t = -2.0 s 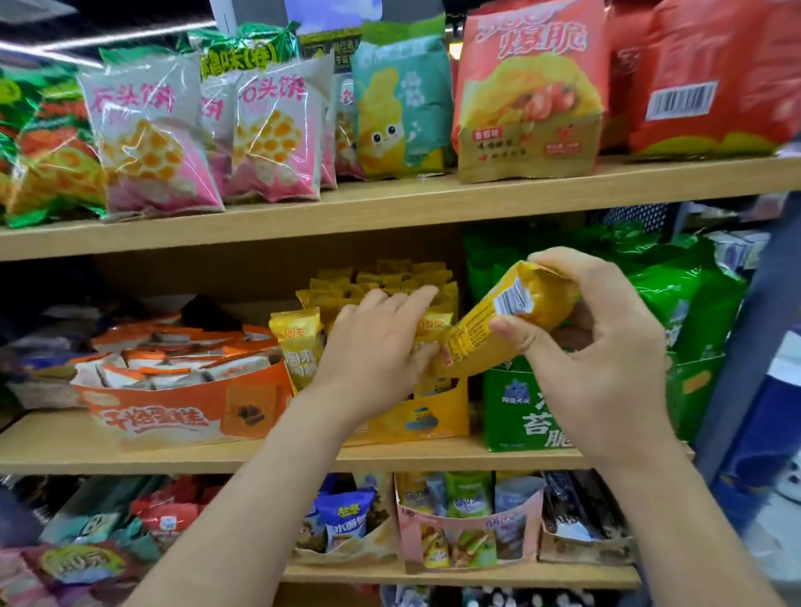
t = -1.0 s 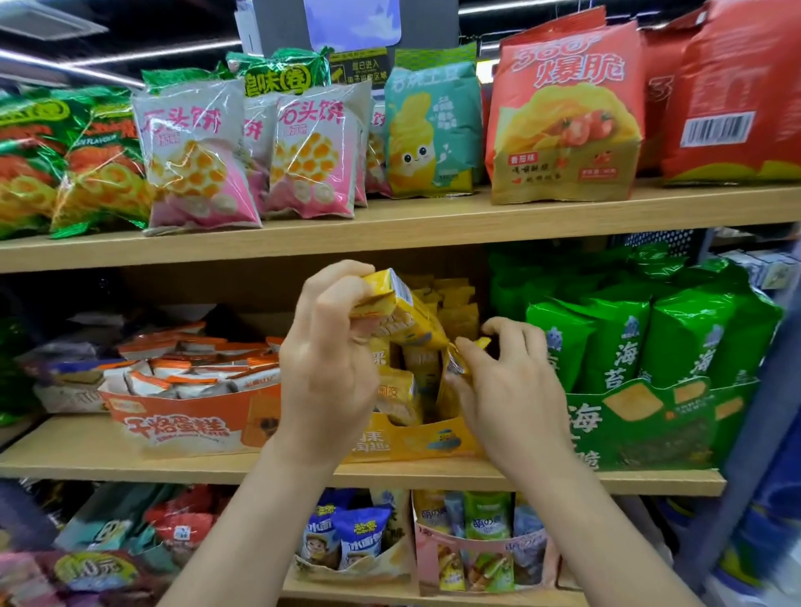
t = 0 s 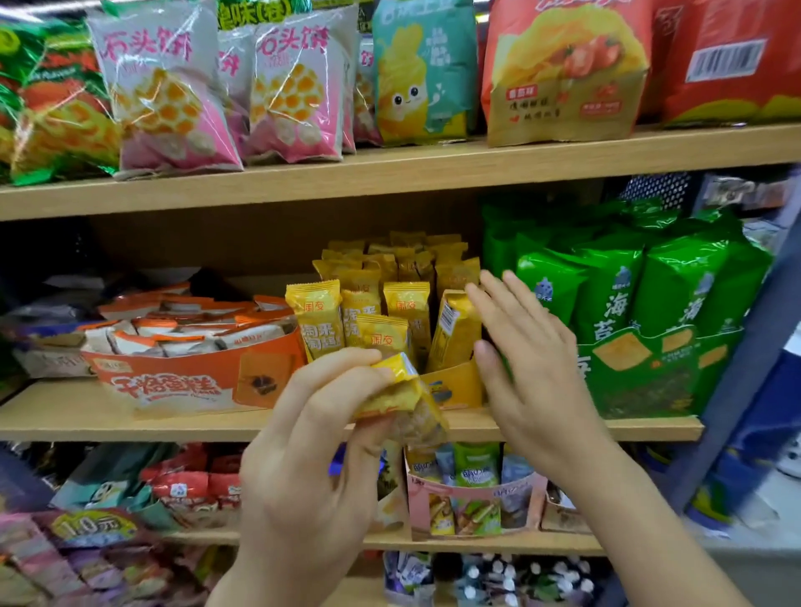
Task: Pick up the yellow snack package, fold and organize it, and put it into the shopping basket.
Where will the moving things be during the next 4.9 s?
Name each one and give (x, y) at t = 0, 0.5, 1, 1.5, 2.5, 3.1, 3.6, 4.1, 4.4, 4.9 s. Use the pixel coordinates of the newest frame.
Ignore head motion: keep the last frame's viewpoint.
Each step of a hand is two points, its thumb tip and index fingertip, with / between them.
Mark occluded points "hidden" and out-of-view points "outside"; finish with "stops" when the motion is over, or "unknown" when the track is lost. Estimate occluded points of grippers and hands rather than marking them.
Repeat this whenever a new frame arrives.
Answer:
yellow snack package: (400, 400) (421, 438) (440, 468) (440, 433) (436, 529) (445, 485) (395, 420) (334, 455) (293, 470) (322, 461)
left hand: (391, 408)/(392, 359) (381, 390)/(391, 372) (397, 407)/(417, 389) (418, 423)/(416, 395) (403, 514)/(401, 447) (394, 499)/(384, 426) (381, 467)/(381, 418) (277, 448)/(285, 426) (251, 450)/(253, 439) (269, 448)/(272, 437)
right hand: (472, 344)/(464, 286) (417, 468)/(420, 428) (405, 462)/(405, 407) (405, 453)/(429, 388) (415, 468)/(410, 413) (431, 438)/(406, 429) (385, 460)/(384, 418) (371, 483)/(370, 415) (300, 506)/(303, 429) (325, 493)/(327, 419)

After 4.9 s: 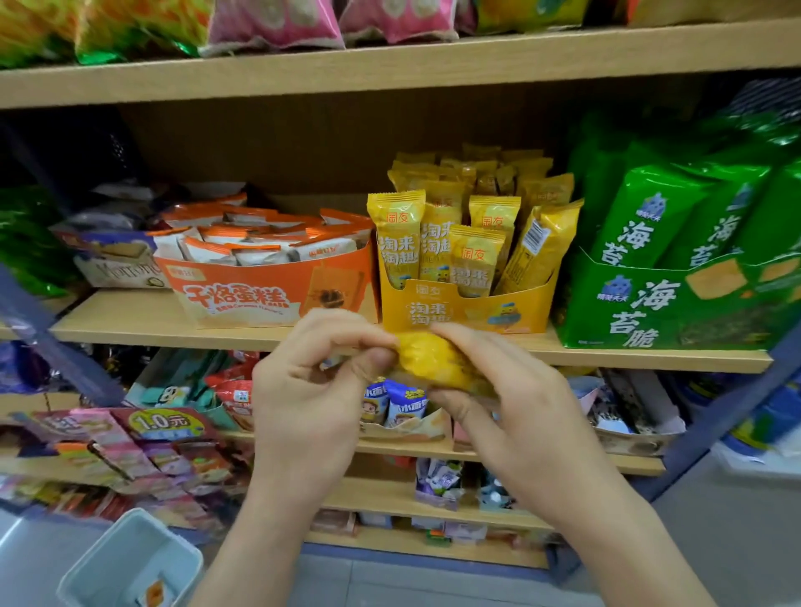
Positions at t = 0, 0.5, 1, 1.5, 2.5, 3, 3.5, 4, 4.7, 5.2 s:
yellow snack package: (438, 360) (430, 356) (425, 348) (432, 340) (437, 336) (430, 340) (456, 355) (479, 336) (598, 263) (559, 207)
yellow snack package: (474, 262) (474, 262) (474, 262) (474, 262) (474, 262) (474, 262) (474, 262) (474, 262) (474, 262) (457, 222)
left hand: (392, 344)/(400, 333) (384, 360)/(388, 319) (395, 366)/(398, 322) (351, 348)/(349, 307) (437, 367)/(423, 299) (467, 345)/(444, 270) (450, 305)/(455, 289) (481, 313)/(490, 299) (472, 266)/(494, 213) (445, 234)/(455, 143)
right hand: (434, 391)/(431, 325) (455, 382)/(448, 328) (442, 366)/(444, 318) (466, 365)/(460, 302) (465, 343)/(463, 264) (451, 353)/(446, 279) (432, 360)/(449, 291) (447, 361)/(464, 293) (607, 261)/(640, 200) (569, 207)/(592, 155)

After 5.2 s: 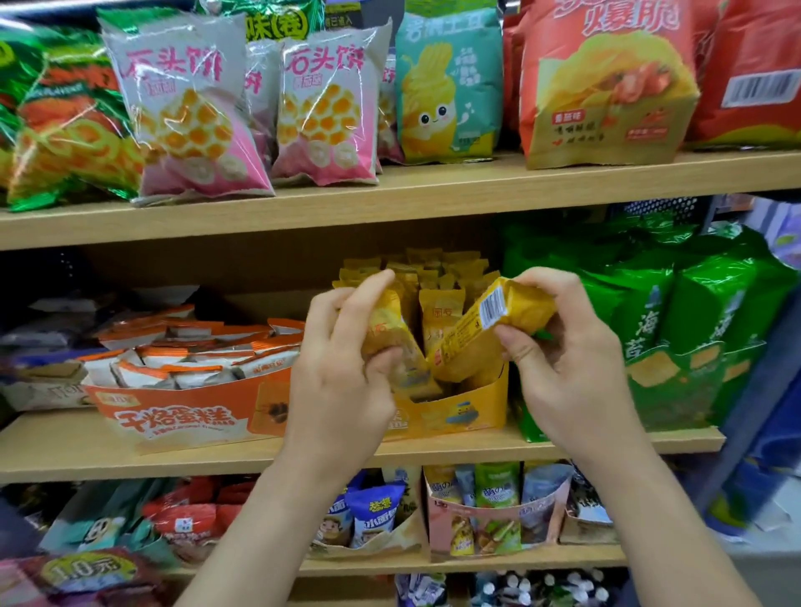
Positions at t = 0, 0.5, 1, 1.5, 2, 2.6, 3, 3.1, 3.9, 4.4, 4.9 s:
yellow snack package: (486, 330) (450, 356) (443, 361) (437, 366) stops
yellow snack package: (396, 340) (399, 315) (430, 387) (478, 528) (478, 559) (448, 496) (421, 480) (421, 475) (425, 477) (435, 459) (421, 469)
left hand: (385, 350)/(384, 272) (399, 306)/(375, 234) (410, 365)/(377, 298) (451, 469)/(433, 424) (409, 486)/(409, 482) (404, 466)/(408, 466) (348, 452)/(360, 439) (349, 445)/(358, 437) (413, 511)/(423, 469) (390, 525)/(380, 460) (412, 555)/(403, 446)
right hand: (497, 325)/(507, 283) (444, 349)/(437, 314) (459, 373)/(420, 337) (422, 513)/(449, 466) (412, 535)/(439, 466) (397, 518)/(418, 451) (414, 522)/(428, 447) (421, 512)/(433, 440) (418, 517)/(434, 455) (478, 451)/(491, 372) (441, 478)/(464, 406)

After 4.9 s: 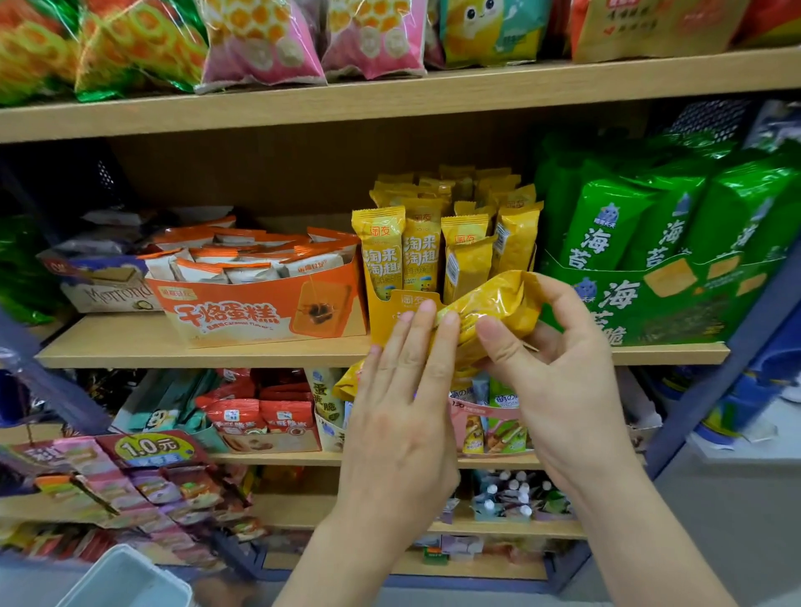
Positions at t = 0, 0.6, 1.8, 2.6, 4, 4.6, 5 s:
yellow snack package: (461, 328) (452, 343) (439, 331) (452, 298) (469, 350) (454, 347) (472, 155)
left hand: (448, 400)/(445, 310) (455, 382)/(437, 301) (363, 318)/(365, 291) (390, 355)/(374, 303) (502, 332)/(482, 292) (492, 331)/(448, 327) (390, 233)/(401, 208)
right hand: (480, 325)/(500, 278) (460, 343)/(471, 295) (468, 361)/(467, 314) (538, 309)/(546, 257) (467, 336)/(477, 302) (448, 364)/(439, 303) (487, 165)/(507, 78)

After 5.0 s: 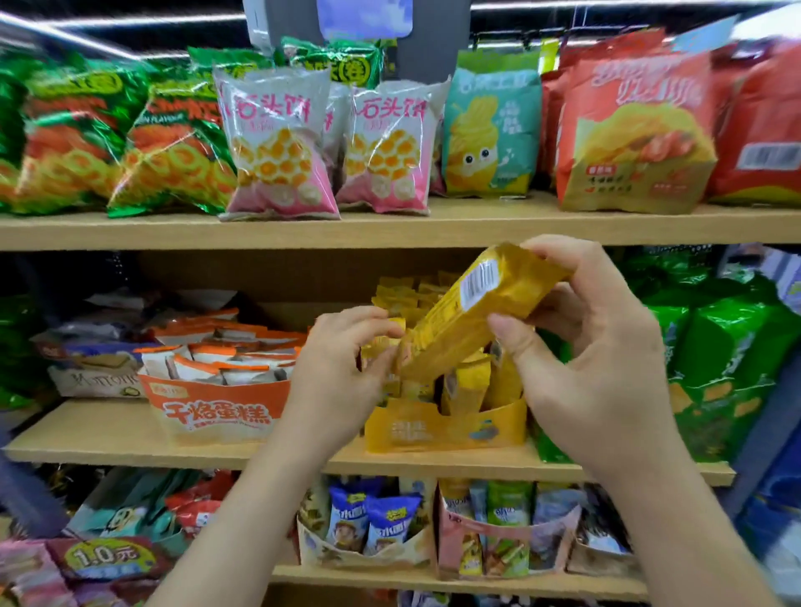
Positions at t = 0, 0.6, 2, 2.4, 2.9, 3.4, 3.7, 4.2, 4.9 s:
yellow snack package: (473, 313) (434, 336) (434, 355) hidden hidden hidden hidden hidden hidden
yellow snack package: hidden hidden hidden (493, 300) (481, 313) (545, 297) (579, 280) (537, 360) (455, 440)
left hand: (391, 349)/(402, 326) (416, 369)/(423, 292) (431, 397)/(438, 313) (485, 383)/(465, 345) (469, 381)/(455, 341) (488, 385)/(463, 353) (509, 362)/(485, 324) (547, 397)/(524, 377) (444, 474)/(441, 391)
right hand: (488, 319)/(506, 257) (447, 322)/(438, 275) (448, 353)/(459, 316) (496, 328)/(490, 305) (508, 305)/(501, 299) (624, 286)/(632, 272) (670, 261)/(683, 247) (557, 343)/(562, 288) (443, 481)/(444, 419)

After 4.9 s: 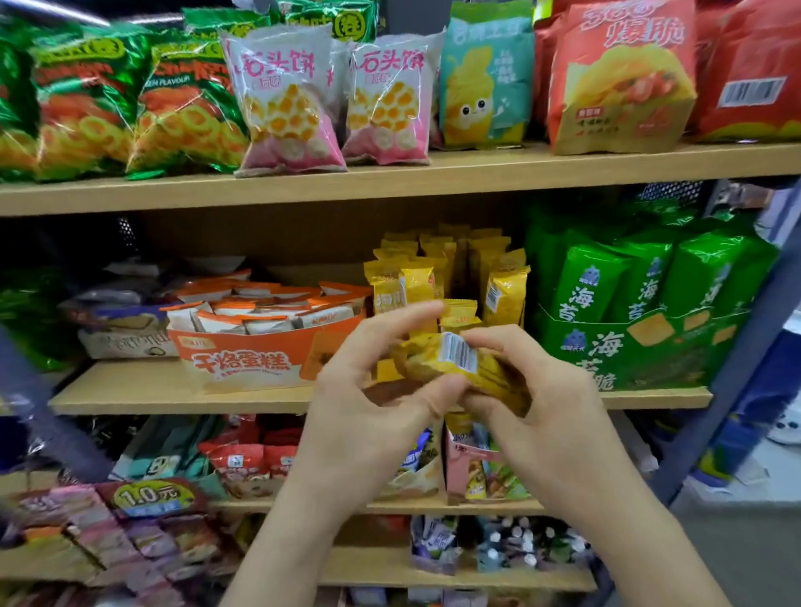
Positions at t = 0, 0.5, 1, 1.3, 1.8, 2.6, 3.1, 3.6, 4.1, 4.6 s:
yellow snack package: (461, 367) (361, 451) (285, 559) outside outside outside outside outside hidden hidden
left hand: (454, 370)/(449, 307) (254, 479)/(250, 438) outside outside outside outside outside (277, 477)/(304, 462) (384, 373)/(405, 348) (443, 301)/(452, 270)
right hand: (452, 389)/(452, 335) (430, 525)/(417, 455) (252, 568)/(246, 551) outside outside outside (129, 594)/outside (391, 453)/(362, 462) (486, 331)/(474, 309) (456, 309)/(451, 293)

